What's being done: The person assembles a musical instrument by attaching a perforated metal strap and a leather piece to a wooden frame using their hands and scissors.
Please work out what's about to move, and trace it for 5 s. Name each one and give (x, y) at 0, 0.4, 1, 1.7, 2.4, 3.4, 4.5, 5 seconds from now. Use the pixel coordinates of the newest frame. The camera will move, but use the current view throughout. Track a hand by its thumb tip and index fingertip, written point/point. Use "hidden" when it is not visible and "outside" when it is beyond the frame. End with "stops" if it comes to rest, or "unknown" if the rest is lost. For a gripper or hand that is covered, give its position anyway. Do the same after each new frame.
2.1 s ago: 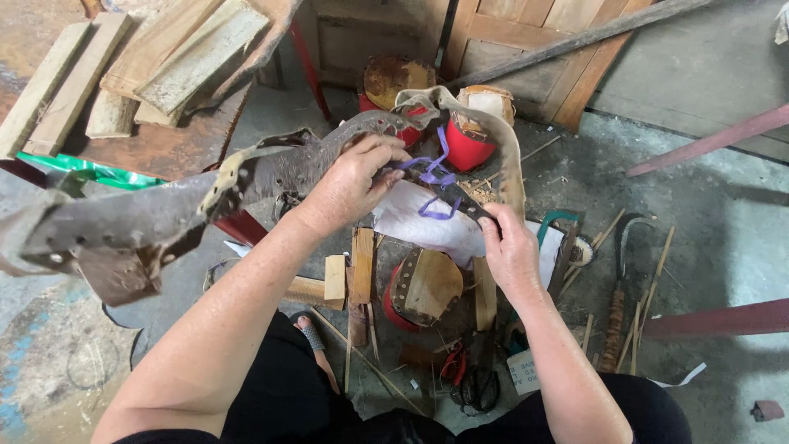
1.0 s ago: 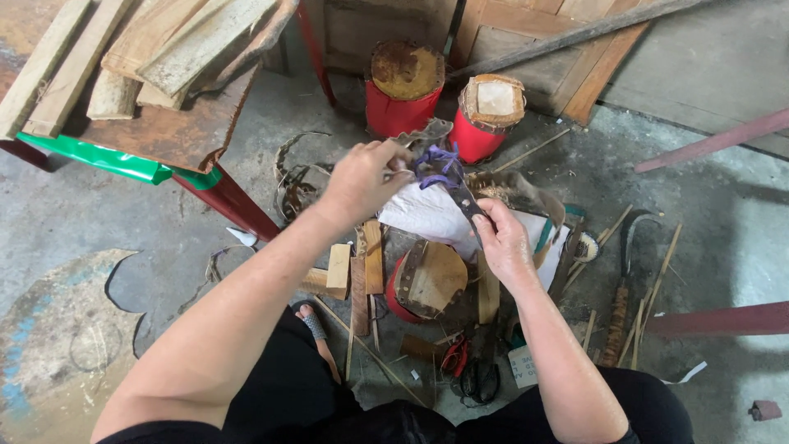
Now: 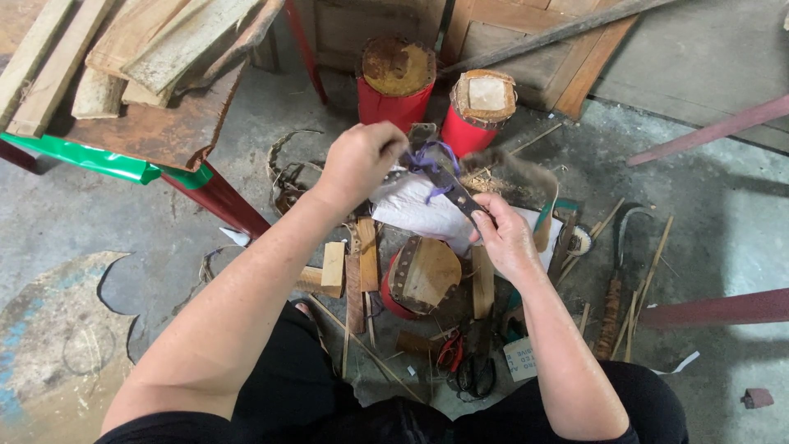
long perforated leather strip: (524, 173) (510, 189) (505, 154) (480, 193) (525, 147) (486, 169) (412, 141) (375, 149)
bundle of perforated leather strips: (308, 187) (339, 186) (302, 196) (342, 188) (300, 194) (331, 192) (311, 224) (311, 224)
purple cord: (432, 163) (431, 157) (429, 161) (455, 196) (416, 160) (296, 251) hidden hidden
left hand: (401, 149)/(406, 144) (439, 202)/(433, 185) (414, 141)/(417, 161) (430, 231)/(417, 241) (420, 152)/(443, 137) (328, 253)/(312, 241) (351, 152)/(342, 127) (307, 168)/(307, 149)
right hand: (477, 213)/(468, 203) (478, 210)/(469, 201) (464, 212)/(455, 207) (490, 205)/(482, 196) (474, 214)/(464, 208) (500, 205)/(494, 196) (487, 221)/(486, 205) (546, 299)/(545, 294)

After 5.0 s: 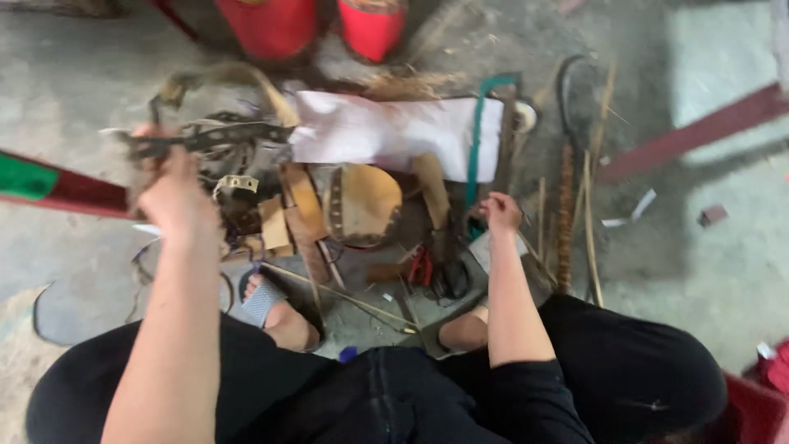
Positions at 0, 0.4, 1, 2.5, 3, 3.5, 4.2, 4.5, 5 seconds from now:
long perforated leather strip: (234, 105) (277, 117) (257, 101) (249, 122) (267, 114) (277, 106) (275, 108) (266, 113) (253, 121)
large dark-handled scissors: (448, 265) (448, 265) (456, 269) (313, 263) (317, 247) (313, 245) (318, 238) stops
left hand: (160, 154)/(146, 133) (170, 157)/(166, 142) (187, 162)/(182, 153) (244, 201)/(237, 187) (285, 230)/(263, 192) (298, 223)/(274, 188) (293, 199)/(277, 197) (281, 197)/(278, 194) (250, 199)/(244, 187)
right hand: (488, 200)/(486, 195) (451, 270)/(463, 271) (446, 279)/(474, 275) (325, 285)/(291, 301) (335, 260)/(299, 280) (310, 259)/(295, 255) (306, 274)/(313, 286) (303, 280)/(315, 289) (301, 258)/(304, 285)

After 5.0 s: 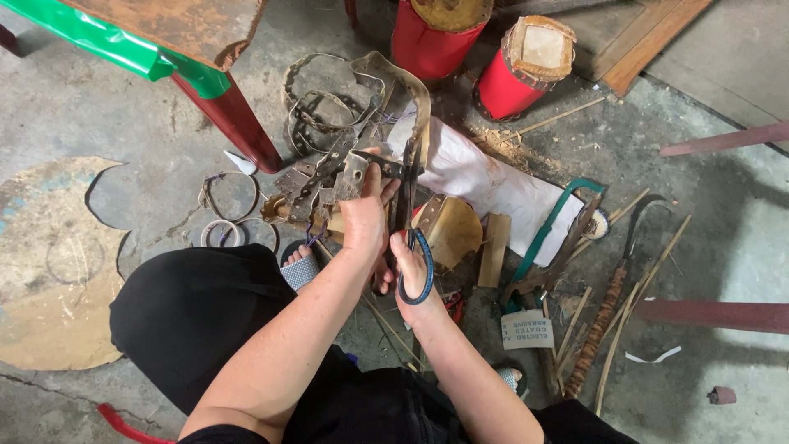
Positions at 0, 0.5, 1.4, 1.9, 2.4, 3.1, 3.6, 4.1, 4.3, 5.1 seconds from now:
long perforated leather strip: (419, 96) (420, 96) (385, 83) (364, 82) (337, 68) (381, 150) (452, 109) (457, 224) (450, 224) (455, 207)
bundle of perforated leather strips: (313, 170) (313, 170) (328, 114) (282, 97) (428, 324) stops
large dark-handled scissors: (407, 227) (404, 229) (483, 265) (718, 365) (616, 388) (548, 402) (500, 406) (515, 388) (515, 388) hidden
left hand: (374, 160)/(374, 147) (368, 160)/(366, 147) (294, 64)/(280, 59) (304, 36)/(299, 21) (361, 84)/(345, 81) (376, 98)/(370, 91) (413, 183)/(444, 162) (422, 202)/(462, 211) (442, 217)/(481, 231) (433, 192)/(427, 161)
right hand: (395, 235)/(381, 261) (385, 243)/(384, 255) (472, 273)/(442, 277) (717, 370)/(691, 343) unknown

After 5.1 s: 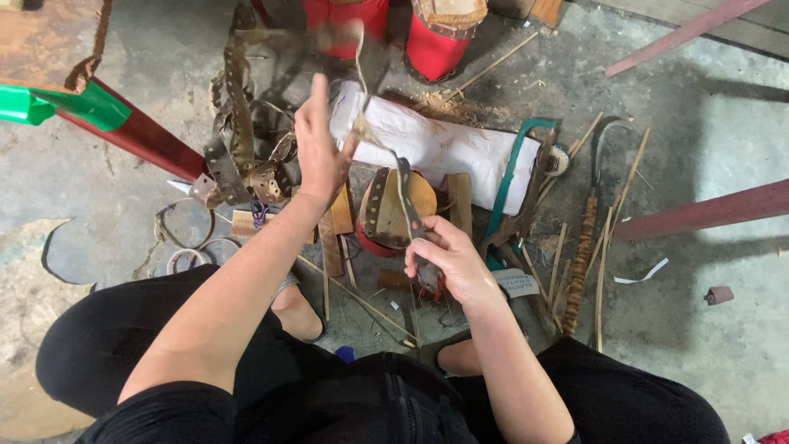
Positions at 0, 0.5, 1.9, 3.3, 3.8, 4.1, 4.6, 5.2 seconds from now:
long perforated leather strip: (366, 126) (368, 106) (353, 113) (364, 114) (350, 128) (354, 129) (350, 135) (352, 141)
left hand: (349, 123)/(334, 93) (382, 153)/(401, 128) (369, 126)/(360, 91) (389, 146)/(391, 117) (382, 159)/(381, 140) (384, 158)/(384, 143) (382, 163)/(378, 145) (382, 167)/(377, 145)
right hand: (413, 243)/(408, 229) (411, 228)/(411, 209) (441, 217)/(433, 196) (441, 223)/(431, 224) (444, 215)/(437, 209) (441, 221)/(436, 212) (435, 225)/(433, 214) (433, 226)/(431, 214)

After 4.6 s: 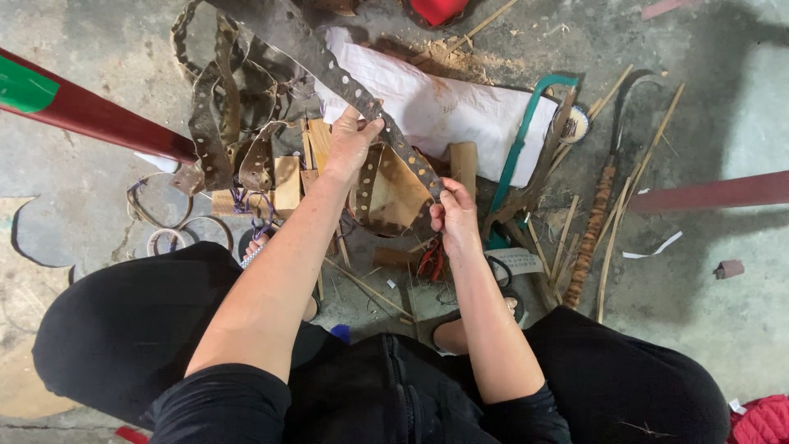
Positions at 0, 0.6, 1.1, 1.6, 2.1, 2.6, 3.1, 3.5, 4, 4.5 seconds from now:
long perforated leather strip: (348, 86) (350, 94) (346, 93) (389, 72) (386, 73) (382, 78) (385, 76) (384, 72) (312, 67) (270, 99)
left hand: (385, 121)/(381, 99) (385, 126)/(380, 100) (384, 124)/(378, 100) (401, 99)/(406, 87) (400, 98)/(404, 79) (395, 99)/(396, 80) (397, 96)/(397, 80) (396, 91)/(398, 77) (315, 68)/(317, 42) (284, 135)/(284, 117)
right hand: (444, 191)/(442, 179) (442, 191)/(439, 178) (448, 185)/(444, 177) (443, 187)/(441, 189) (440, 184)/(439, 176) (438, 183)/(438, 173) (437, 183)/(436, 175) (438, 185)/(444, 163) (424, 181)/(419, 168) (374, 176)/(382, 176)

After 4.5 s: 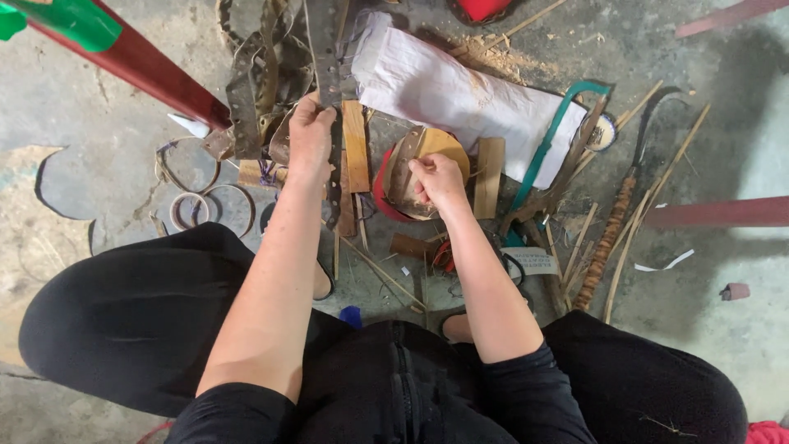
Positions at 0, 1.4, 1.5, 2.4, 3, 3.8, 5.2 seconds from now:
long perforated leather strip: (327, 74) (379, 82) (377, 78) (387, 74) (403, 81) (370, 75) (365, 75)
short perforated leather strip: (403, 166) (426, 140) (425, 139) (435, 126) (428, 145) (450, 147) (453, 152)
left hand: (335, 110)/(337, 93) (379, 121)/(385, 109) (378, 117)/(380, 101) (386, 116)/(386, 98) (396, 121)/(397, 103) (370, 98)/(373, 85) (366, 92)/(370, 78)
right hand: (410, 162)/(415, 164) (425, 144)/(430, 153) (422, 146)/(427, 154) (485, 136)/(481, 118) (448, 166)/(450, 142) (456, 168)/(464, 155) (463, 178)/(474, 160)

